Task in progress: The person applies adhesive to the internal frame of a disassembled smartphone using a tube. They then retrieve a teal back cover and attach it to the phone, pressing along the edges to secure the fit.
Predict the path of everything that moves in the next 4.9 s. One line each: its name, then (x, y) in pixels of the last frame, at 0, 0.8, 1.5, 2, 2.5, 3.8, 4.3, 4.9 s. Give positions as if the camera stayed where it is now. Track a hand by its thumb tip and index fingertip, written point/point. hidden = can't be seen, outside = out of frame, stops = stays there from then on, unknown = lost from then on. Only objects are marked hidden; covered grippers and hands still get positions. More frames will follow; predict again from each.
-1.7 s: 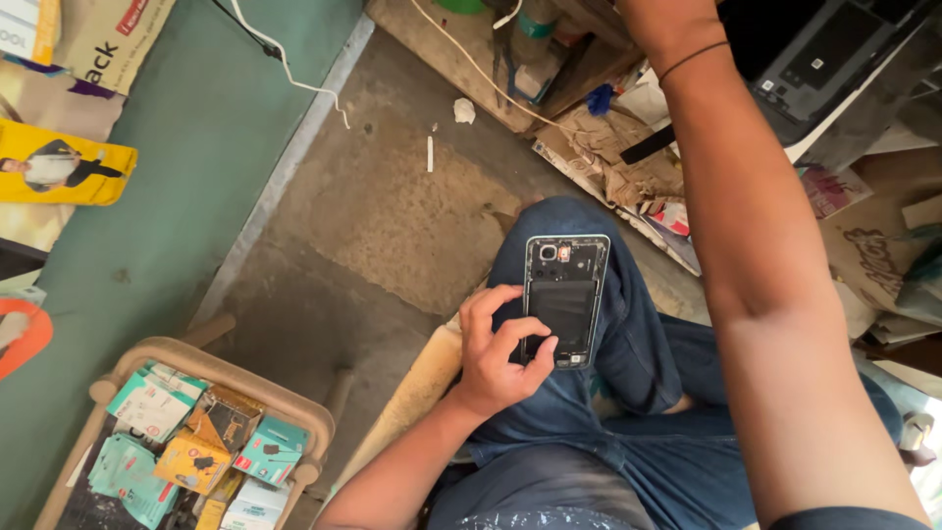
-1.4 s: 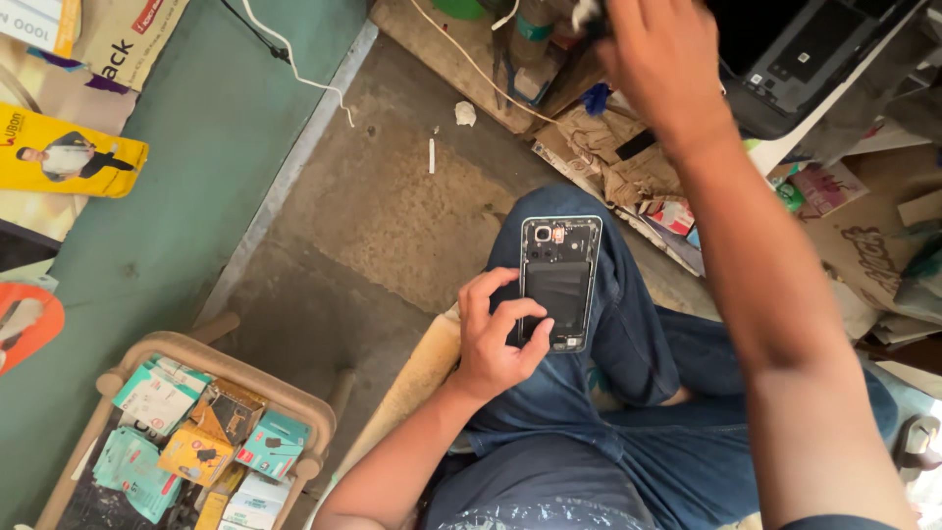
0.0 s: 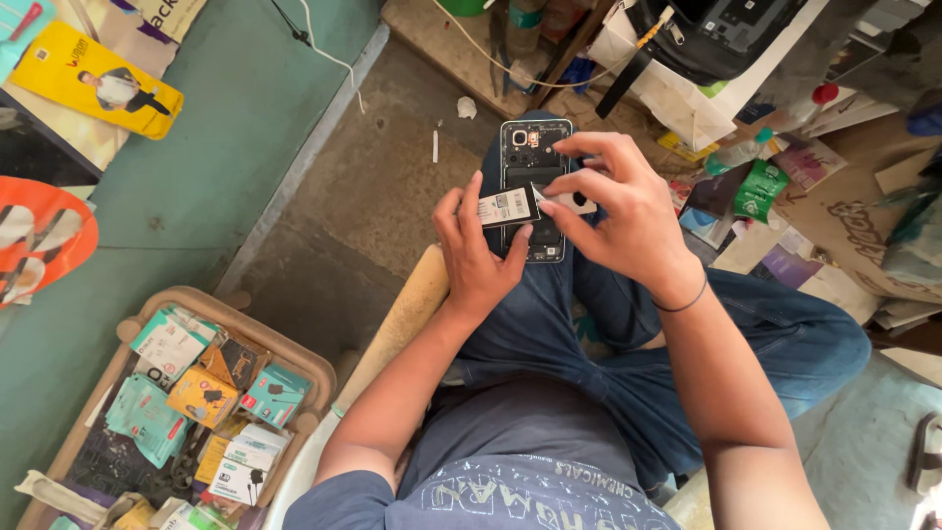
adhesive tube with yellow label: hidden (735, 164) (798, 91) (806, 93) (814, 94) (524, 203) (535, 209) (553, 209)
small black tube cap: hidden hidden hidden hidden hidden (452, 225) (467, 227) (479, 219)
left hand: (528, 227)/(474, 178) (521, 227)/(460, 175) (513, 230)/(455, 190) (514, 233)/(480, 238) (526, 233)/(491, 235) (463, 228)/(450, 216) (479, 225)/(462, 220) (471, 230)/(471, 215)
right hand: (551, 205)/(556, 192) (815, 89)/(788, 97) (773, 39)/outside unknown

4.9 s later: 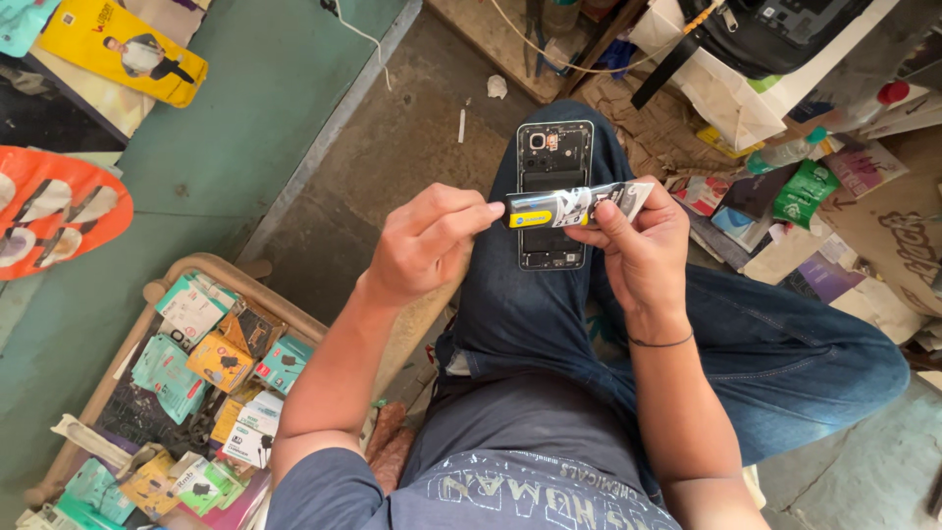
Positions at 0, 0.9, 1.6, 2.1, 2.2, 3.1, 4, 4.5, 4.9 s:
adhesive tube with yellow label: (574, 206) (610, 208) (618, 180) (612, 180) (612, 180) (604, 180) (622, 182) (633, 181) (644, 181)
small black tube cap: (496, 212) (415, 169) hidden hidden hidden hidden hidden hidden hidden
left hand: (486, 223)/(487, 208) (403, 167)/(415, 172) (545, 190)/(527, 175) stops
right hand: (606, 202)/(611, 201) (641, 212)/(633, 208) (643, 201)/(665, 200) (639, 202)/(660, 199) (639, 202)/(659, 199) (637, 202)/(659, 201) (650, 201)/(671, 204) (662, 200)/(682, 203) (674, 199)/(690, 206)

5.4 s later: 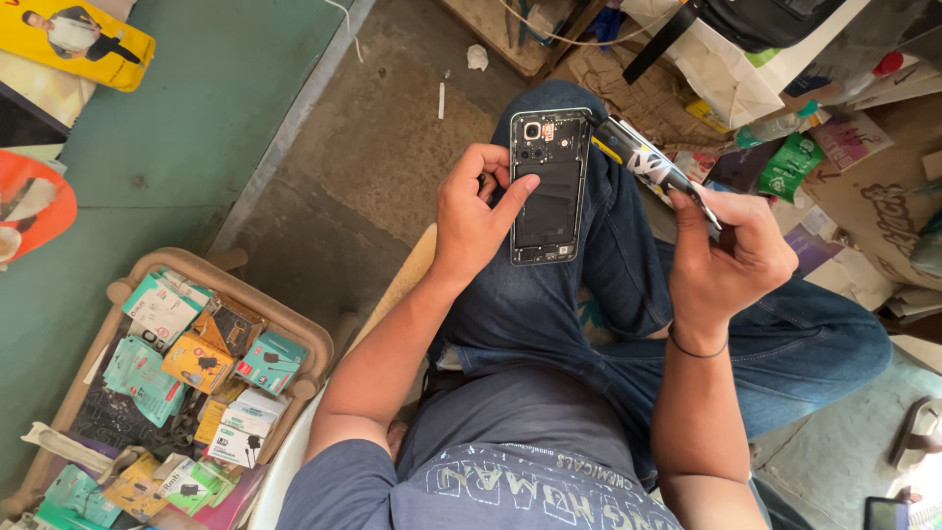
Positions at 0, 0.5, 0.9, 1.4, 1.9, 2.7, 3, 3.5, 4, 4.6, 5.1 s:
adhesive tube with yellow label: (651, 166) (656, 174) (655, 182) (648, 192) (647, 204) (643, 223) (642, 229) (639, 240) (637, 250) (635, 266) (633, 278)
right hand: (680, 185)/(702, 194) (685, 192)/(705, 199) (685, 197)/(702, 209) (679, 212)/(697, 221) (682, 225)/(697, 232) (677, 247)/(693, 252) (674, 254)/(690, 258) (671, 265)/(688, 266) (671, 276)/(684, 279) (665, 288)/(681, 289) (662, 300)/(679, 304)

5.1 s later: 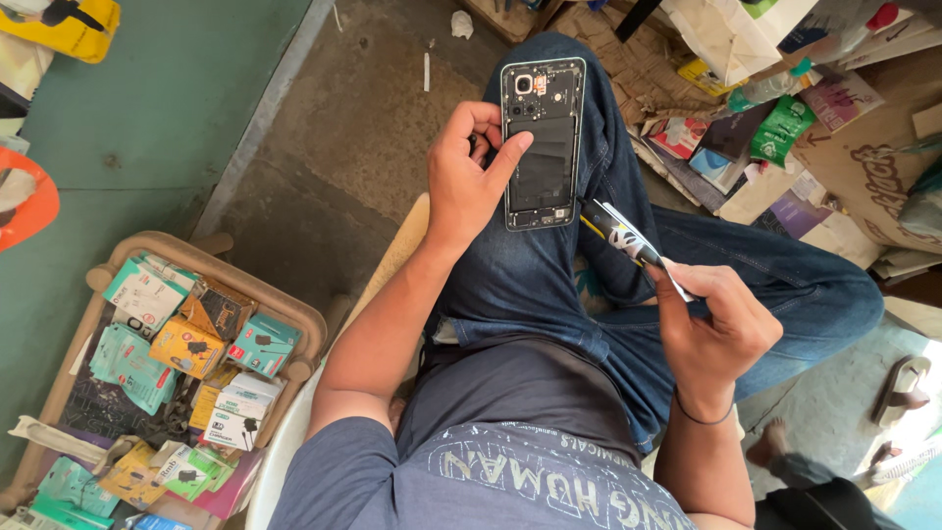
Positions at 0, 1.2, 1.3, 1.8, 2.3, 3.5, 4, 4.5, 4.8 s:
adhesive tube with yellow label: (629, 243) (623, 263) (622, 266) (615, 271) (594, 271) (607, 270) (572, 266) (592, 269) (618, 269)
right hand: (657, 264)/(675, 267) (652, 285)/(668, 287) (651, 289)/(666, 289) (646, 292)/(660, 292) (626, 292)/(639, 293) (636, 290)/(652, 290) (606, 286)/(620, 281) (622, 289)/(639, 290) (650, 287)/(664, 288)

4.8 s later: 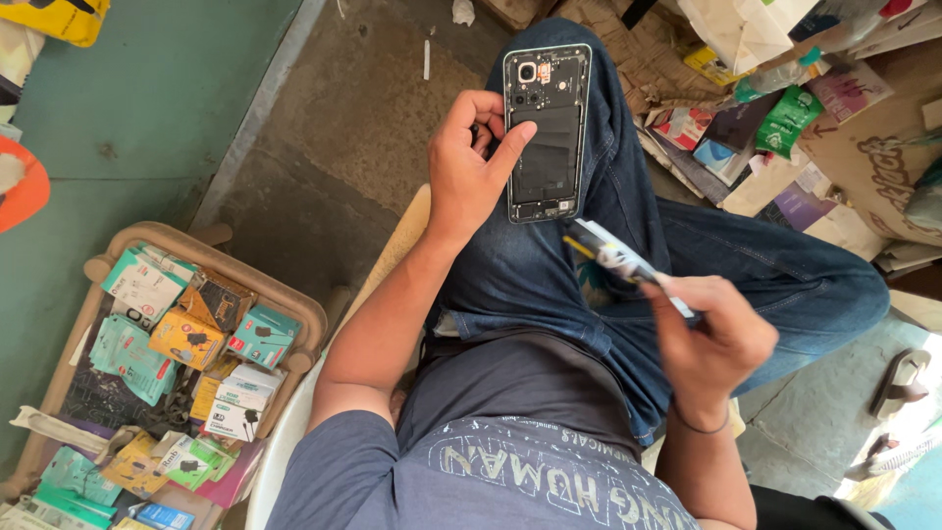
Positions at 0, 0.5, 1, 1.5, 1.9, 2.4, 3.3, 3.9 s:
adhesive tube with yellow label: (621, 262) (660, 231) (593, 119) (587, 115) (573, 126) (572, 137) (573, 157) (571, 173)
left hand: (531, 127)/(509, 112) (527, 126)/(508, 112) (496, 107)/(505, 109) (502, 113)/(507, 110) stops
right hand: (653, 281)/(667, 282) (686, 244)/(704, 249) (624, 146)/(649, 149) (616, 137)/(636, 138) (604, 150)/(624, 150) (605, 161)/(626, 160) (608, 180)/(628, 178) (606, 198)/(627, 197)

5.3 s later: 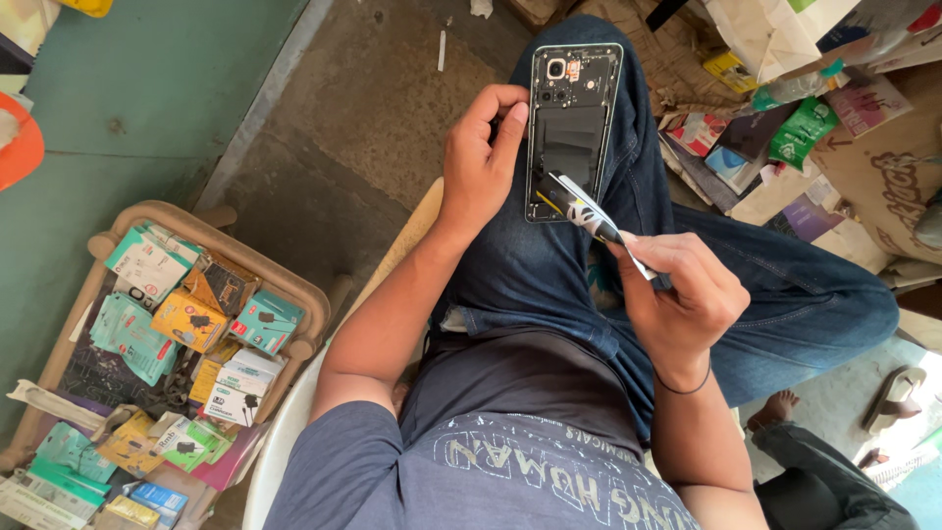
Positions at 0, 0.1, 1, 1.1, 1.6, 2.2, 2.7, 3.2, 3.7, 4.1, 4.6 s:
adhesive tube with yellow label: (587, 216) (588, 221) (583, 244) (582, 245) (583, 256) (581, 262) (665, 248) (623, 248) (637, 256) (620, 256) (603, 245)
right hand: (616, 241)/(635, 242) (616, 244)/(636, 245) (610, 266)/(628, 267) (611, 268)/(629, 269) (612, 277)/(632, 279) (610, 285)/(621, 281) (680, 265)/(707, 260) (634, 276)/(645, 244) (623, 269)/(657, 244) (614, 268)/(647, 250) (619, 278)/(620, 259)

